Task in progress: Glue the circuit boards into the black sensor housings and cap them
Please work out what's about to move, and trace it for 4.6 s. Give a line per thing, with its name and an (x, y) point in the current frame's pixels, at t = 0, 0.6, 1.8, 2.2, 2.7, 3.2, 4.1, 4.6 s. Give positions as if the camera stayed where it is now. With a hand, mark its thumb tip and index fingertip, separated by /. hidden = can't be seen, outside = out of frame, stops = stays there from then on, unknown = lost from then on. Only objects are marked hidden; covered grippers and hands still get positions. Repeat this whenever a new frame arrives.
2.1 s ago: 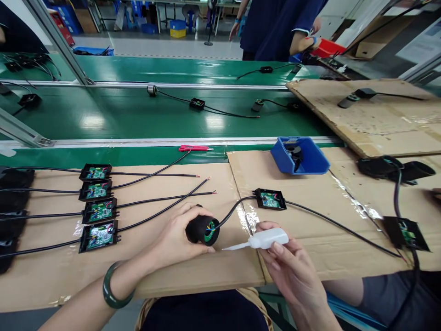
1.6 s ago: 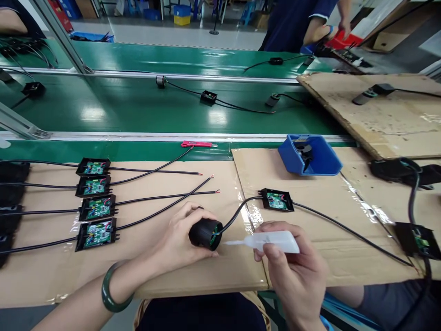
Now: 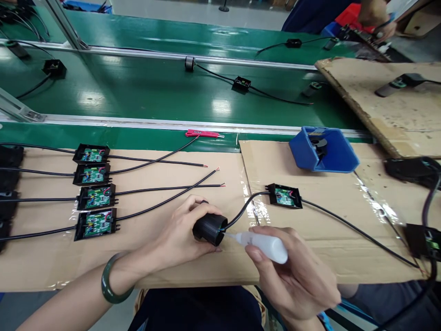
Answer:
white glue bottle: (263, 246) (265, 251) (272, 240) (258, 243) (260, 248) (299, 236) (235, 124) (236, 125)
black sensor housing with cabled circuit box: (210, 229) (211, 229) (215, 234) (214, 233) (213, 234) (212, 231) (205, 213) (211, 213)
left hand: (220, 247)/(223, 218) (220, 247)/(223, 217) (233, 265)/(220, 223) (227, 262)/(217, 224) (227, 267)/(219, 226) (228, 264)/(218, 220) (211, 224)/(204, 204) (204, 210)/(196, 184)
right hand: (249, 240)/(253, 233) (250, 248)/(255, 236) (260, 239)/(267, 227) (245, 239)/(253, 226) (247, 248)/(250, 231) (291, 234)/(292, 218) (226, 121)/(228, 120) (344, 127)/(336, 130)

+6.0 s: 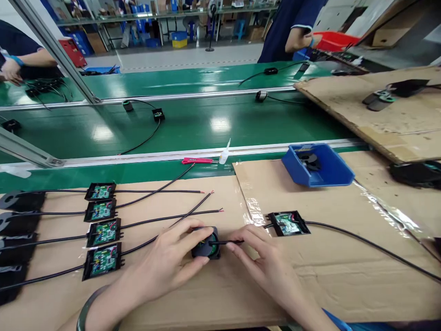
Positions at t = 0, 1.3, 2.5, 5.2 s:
left hand: (202, 255)/(213, 234) (214, 253)/(217, 247) (209, 257)/(217, 251) unknown
right hand: (231, 241)/(230, 245) (235, 240)/(231, 245) (220, 267)/(215, 237) unknown

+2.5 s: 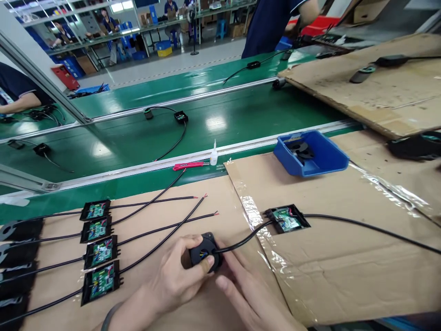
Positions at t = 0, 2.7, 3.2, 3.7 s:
black sensor housing with cabled circuit box: (205, 255) hidden hidden (205, 274)

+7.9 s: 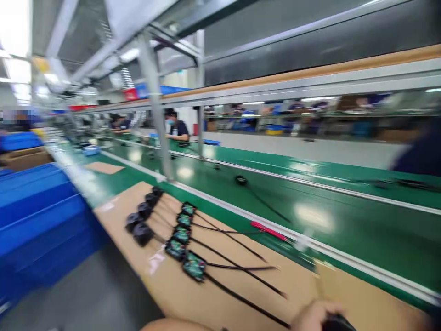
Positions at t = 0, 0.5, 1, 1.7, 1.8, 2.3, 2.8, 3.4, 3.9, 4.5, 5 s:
white glue bottle: (302, 242) (302, 242) (302, 242) (319, 243) (330, 267) (312, 292) outside outside (320, 328) outside outside
black sensor housing with cabled circuit box: (336, 323) (288, 325) (244, 326) (259, 275) (260, 273) (258, 284) (260, 286) stops

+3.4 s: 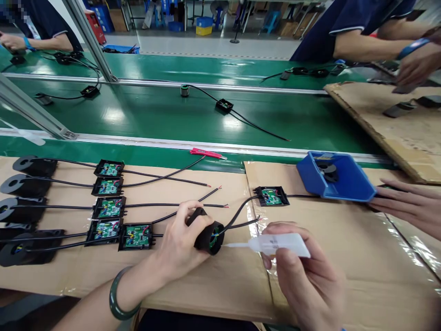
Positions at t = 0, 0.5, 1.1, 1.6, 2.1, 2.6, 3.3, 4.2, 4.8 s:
white glue bottle: (279, 245) (264, 256) (262, 260) (264, 263) (271, 262) (257, 266) (333, 256) (239, 150) (239, 150)
black sensor housing with cabled circuit box: (207, 233) (206, 231) (206, 232) (205, 232) (217, 241) (216, 240) (216, 239) (220, 249) (223, 250)
left hand: (209, 238)/(213, 222) (203, 235)/(213, 222) (203, 235)/(214, 221) (203, 237)/(214, 222) (240, 276)/(219, 231) (239, 276)/(218, 234) (232, 266)/(219, 223) (224, 265)/(226, 231) (221, 263)/(227, 234)
right hand: (281, 245)/(270, 234) (253, 261)/(252, 241) (250, 262)/(246, 244) (253, 267)/(249, 248) (257, 264)/(260, 244) (246, 267)/(248, 250) (335, 263)/(336, 243) (239, 168)/(236, 162) (269, 234)/(266, 232)

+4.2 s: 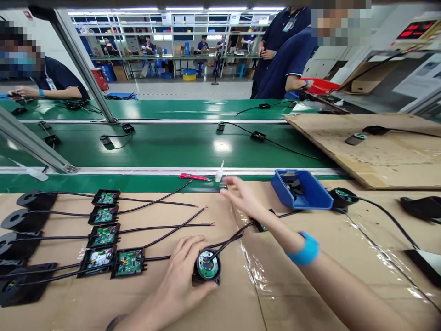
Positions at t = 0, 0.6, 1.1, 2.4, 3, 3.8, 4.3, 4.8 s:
black sensor housing with cabled circuit box: (207, 266) (211, 267) (211, 265) (212, 266) (215, 265) (215, 263) (215, 270) (217, 281)
black slotted cap: hidden hidden hidden (210, 261) (214, 263) (214, 260) (213, 265) (216, 279)
left hand: (213, 284)/(213, 248) (212, 282)/(214, 251) (195, 264)/(197, 239) (212, 275)/(217, 268) (218, 277)/(224, 274) (228, 281)/(234, 276) (221, 288)/(223, 281) (231, 306)/(220, 255)
right hand: (220, 189)/(218, 184) (247, 246)/(246, 245) (296, 173)/(298, 175) (234, 258)/(235, 260) (238, 261)/(237, 264) (240, 261)/(237, 266) unknown

